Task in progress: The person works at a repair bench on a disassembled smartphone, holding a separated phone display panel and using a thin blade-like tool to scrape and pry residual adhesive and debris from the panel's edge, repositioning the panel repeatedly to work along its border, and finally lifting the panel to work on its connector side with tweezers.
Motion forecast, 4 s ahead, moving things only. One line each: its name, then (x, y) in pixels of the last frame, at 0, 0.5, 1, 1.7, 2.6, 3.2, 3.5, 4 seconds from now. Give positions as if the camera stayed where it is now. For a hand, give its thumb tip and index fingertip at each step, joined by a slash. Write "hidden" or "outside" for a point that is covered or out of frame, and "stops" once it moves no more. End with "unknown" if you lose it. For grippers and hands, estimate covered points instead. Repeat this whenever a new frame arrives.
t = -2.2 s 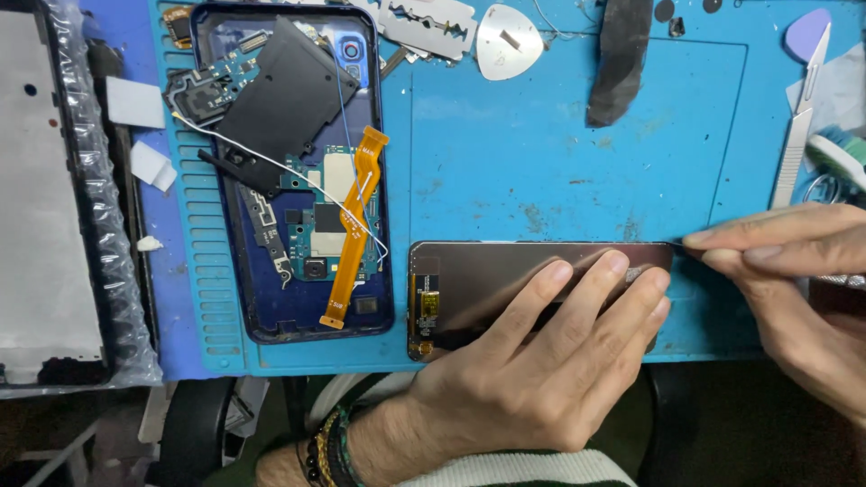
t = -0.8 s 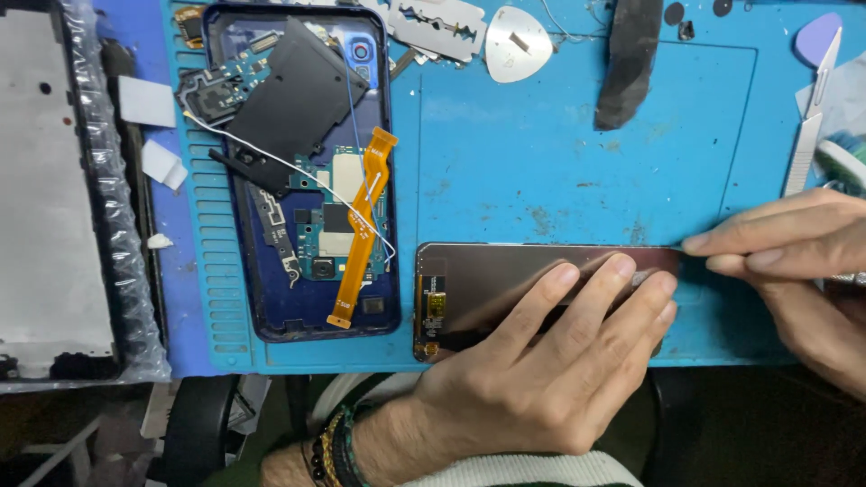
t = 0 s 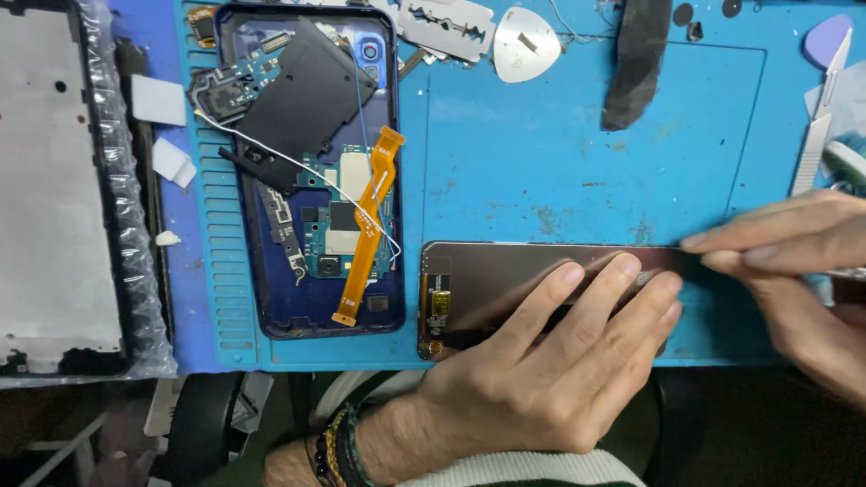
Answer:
silver precision knife with knurled handle: (832, 272) (841, 271) (837, 277) hidden (820, 281) (842, 295) (837, 296) (830, 309)
right hand: (723, 259)/(726, 264) (724, 253)/(735, 252) (724, 260)/(751, 259) (753, 240)/(768, 239) (717, 241)/(748, 258) (721, 246)/(768, 259) (721, 251)/(768, 256) (721, 255)/(773, 262)

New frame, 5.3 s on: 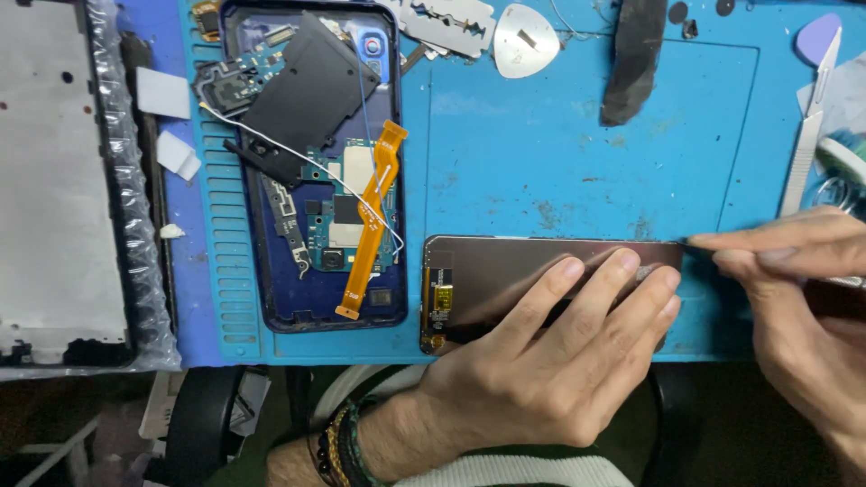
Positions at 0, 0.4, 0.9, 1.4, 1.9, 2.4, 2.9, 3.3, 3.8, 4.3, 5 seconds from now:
silver precision knife with knurled handle: (834, 280) (817, 283) (818, 291) (832, 278) (824, 271) (804, 280) (783, 279) (760, 272) (736, 283) (777, 282) (685, 276)
left hand: (652, 316)/(662, 287) (646, 322)/(663, 289) (646, 323)/(664, 290) (651, 324)/(666, 293) (656, 321)/(669, 286) (652, 324)/(664, 288) (648, 323)/(657, 288) (639, 330)/(643, 293) (627, 332)/(633, 296) (588, 360)/(617, 324) (570, 338)/(586, 300)
right hand: (718, 242)/(757, 256) (716, 240)/(757, 252) (711, 245)/(757, 251) (715, 250)/(765, 252) (709, 244)/(729, 243) (691, 252)/(692, 246) (674, 253)/(691, 239) (654, 263)/(683, 244) (640, 269)/(680, 248) (663, 255)/(660, 239) (609, 267)/(653, 241)

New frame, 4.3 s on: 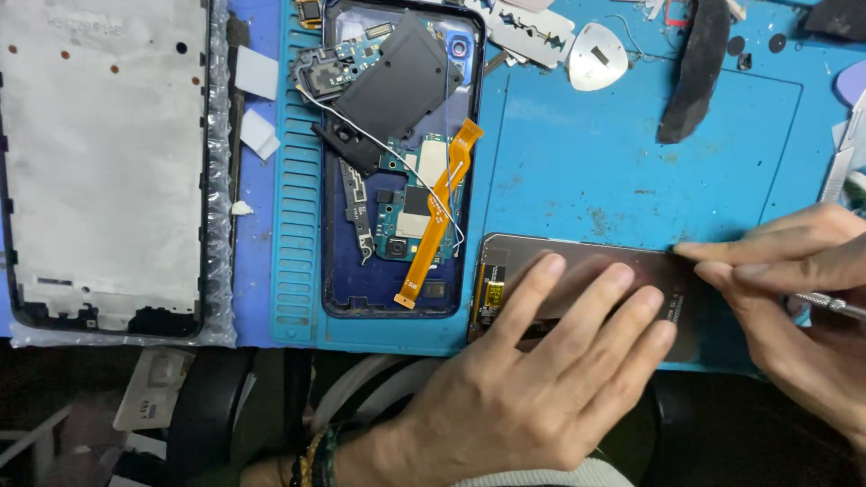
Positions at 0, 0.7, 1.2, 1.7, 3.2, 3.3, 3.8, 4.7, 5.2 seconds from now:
phone display panel: (599, 303) (597, 304) (595, 303) (589, 303) (746, 324) (783, 307) (819, 311) (735, 316) (660, 229)
silver precision knife with knurled handle: (809, 296) (731, 284) (725, 280) hidden (827, 459) (800, 442) (812, 456) outside (841, 323)
left hand: (636, 357)/(670, 323) (623, 335)/(640, 300) (620, 331)/(628, 311) (625, 362)/(653, 331) (762, 390)/(782, 397) (789, 399)/(808, 419) (851, 471)/(863, 478) (674, 322)/(732, 174) outside
right hand: (699, 266)/(698, 251) (653, 274)/(703, 250) (640, 269)/(681, 247) (822, 263)/(766, 244) (838, 351)/(849, 340) (843, 355)/outside (862, 375)/outside (814, 285)/(791, 262) (770, 235)/(768, 203)

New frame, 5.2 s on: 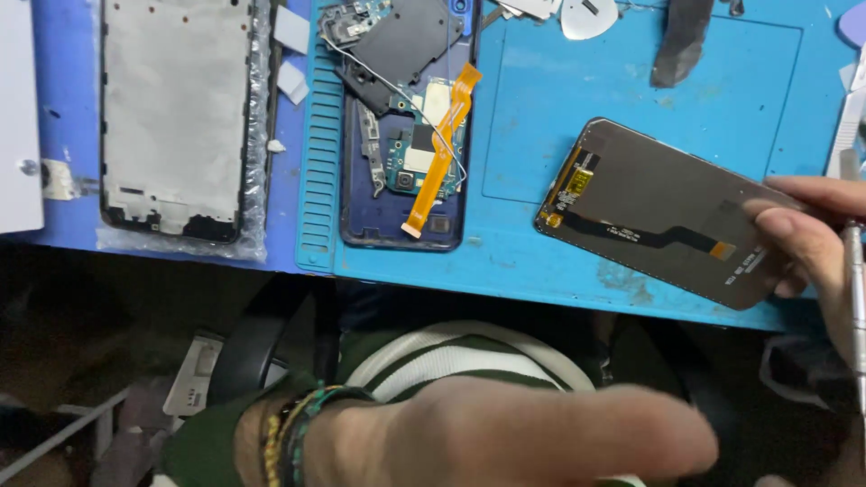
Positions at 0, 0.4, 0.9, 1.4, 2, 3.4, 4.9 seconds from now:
silver precision knife with knurled handle: (857, 298) (839, 318) (856, 198) (804, 196) (791, 243) (775, 213) (750, 194)
left hand: (633, 429)/(699, 451) (681, 306)/(694, 245) (691, 288)/(664, 193) (638, 226)/(660, 212) (649, 221)/(649, 227) (649, 234)/(638, 234) (648, 231)/(641, 236)
right hand: (776, 211)/(777, 185) (784, 227)/(802, 177) outside/(817, 163) (714, 195)/(734, 192) (700, 231)/(698, 220) (694, 231)/(679, 217) (668, 210)/(688, 186)

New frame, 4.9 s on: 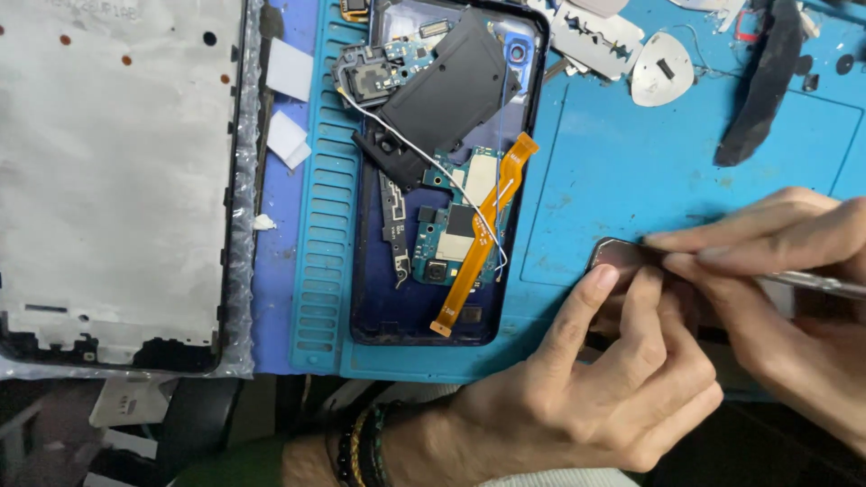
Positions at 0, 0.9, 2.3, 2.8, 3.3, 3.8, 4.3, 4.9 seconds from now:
silver precision knife with knurled handle: (794, 277) (788, 279) (783, 284) (818, 286) (822, 289) (809, 293) (801, 282) (794, 291)
left hand: (683, 318)/(674, 323) (689, 321)/(678, 319) (675, 314)/(683, 318) (673, 310)/(680, 313) (668, 295)/(679, 309) (676, 310)/(682, 311) (681, 323)/(674, 323) (685, 326)/(680, 316)
right hand: (688, 273)/(721, 256) (679, 268)/(701, 248) (679, 280)/(720, 260) (701, 268)/(756, 251) (718, 272)/(714, 263) (703, 272)/(706, 267) (681, 273)/(739, 245) (671, 275)/(709, 254)

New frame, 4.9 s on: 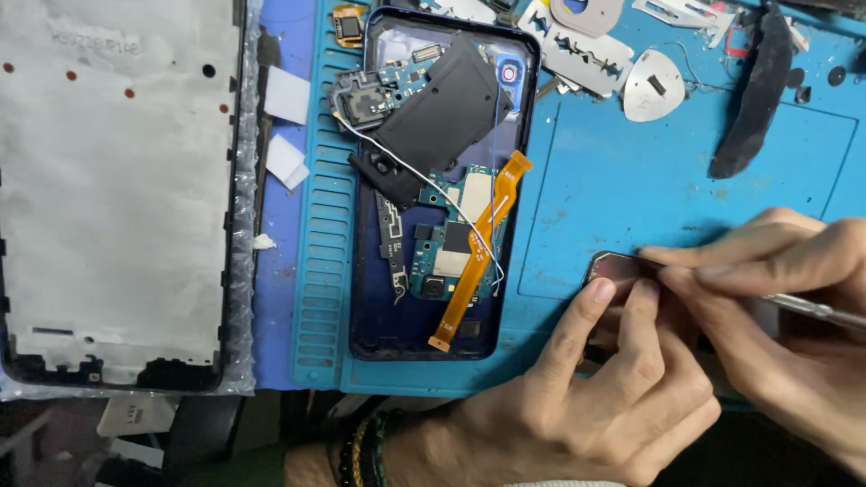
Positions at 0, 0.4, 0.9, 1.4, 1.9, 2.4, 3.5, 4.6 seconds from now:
silver precision knife with knurled handle: (790, 302) (797, 287) (805, 270) (764, 272) (773, 278) (778, 281) (764, 284) (770, 278)
left hand: (683, 336)/(678, 326) (684, 320)/(675, 325) (680, 336)/(670, 335) (674, 336)/(666, 344) (681, 332)/(668, 342) (680, 335)/(669, 345) (677, 330)/(669, 338) (678, 328)/(664, 344)
right hand: (669, 284)/(706, 265) (746, 272)/(730, 249) (700, 261)/(692, 272) (671, 270)/(695, 260) (671, 269)/(668, 273) (670, 272)/(669, 273) (658, 267)/(648, 270) (674, 271)/(678, 260)

